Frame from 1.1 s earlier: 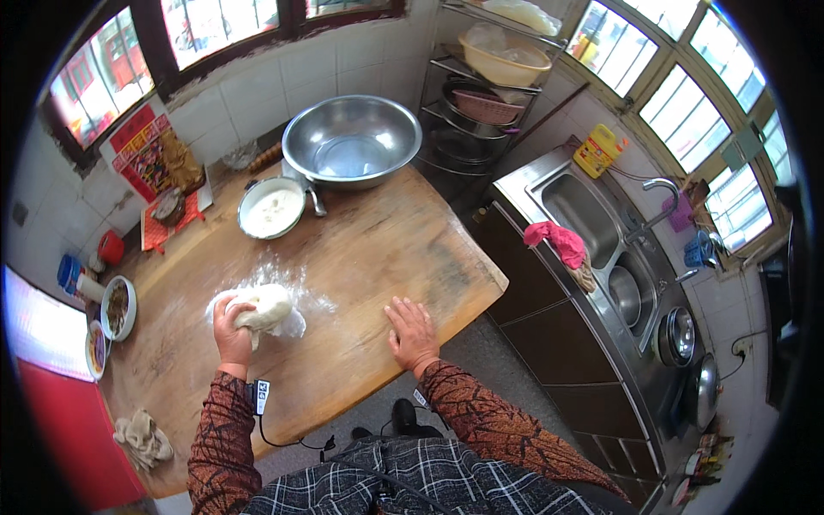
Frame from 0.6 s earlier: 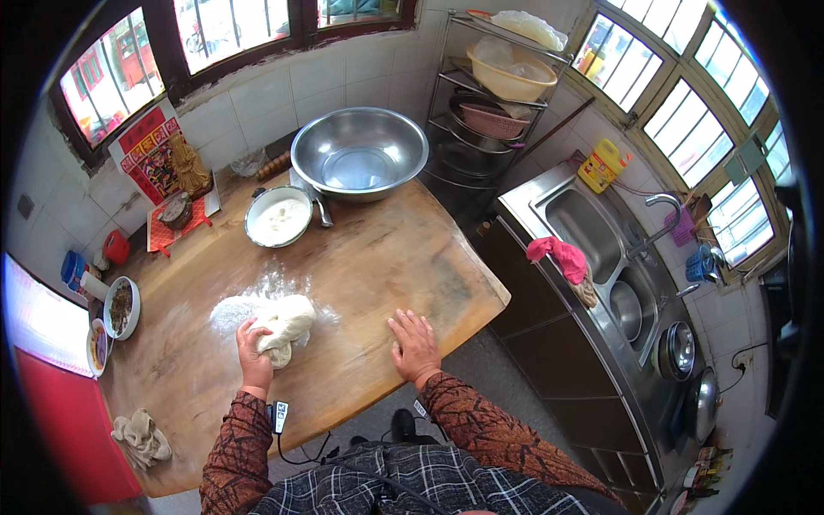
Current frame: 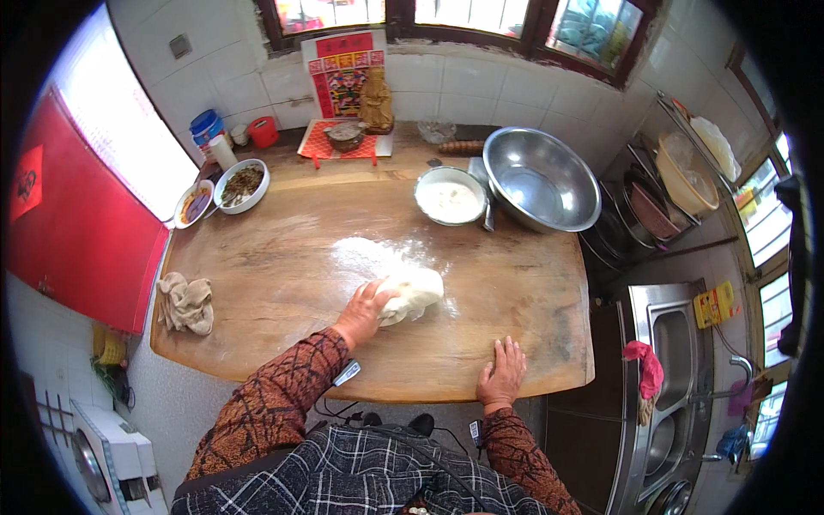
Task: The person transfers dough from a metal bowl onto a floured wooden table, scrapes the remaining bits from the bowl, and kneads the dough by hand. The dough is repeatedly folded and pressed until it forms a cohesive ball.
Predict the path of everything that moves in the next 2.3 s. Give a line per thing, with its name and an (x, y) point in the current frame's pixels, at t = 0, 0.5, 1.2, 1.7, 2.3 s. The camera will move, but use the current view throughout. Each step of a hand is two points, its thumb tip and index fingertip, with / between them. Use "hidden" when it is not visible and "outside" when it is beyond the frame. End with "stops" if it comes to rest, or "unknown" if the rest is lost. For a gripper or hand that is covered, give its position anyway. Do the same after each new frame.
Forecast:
left hand: (385, 315)/(395, 295) (317, 333)/(310, 307) (293, 346)/(280, 320) (289, 347)/(277, 321) (286, 348)/(276, 322)

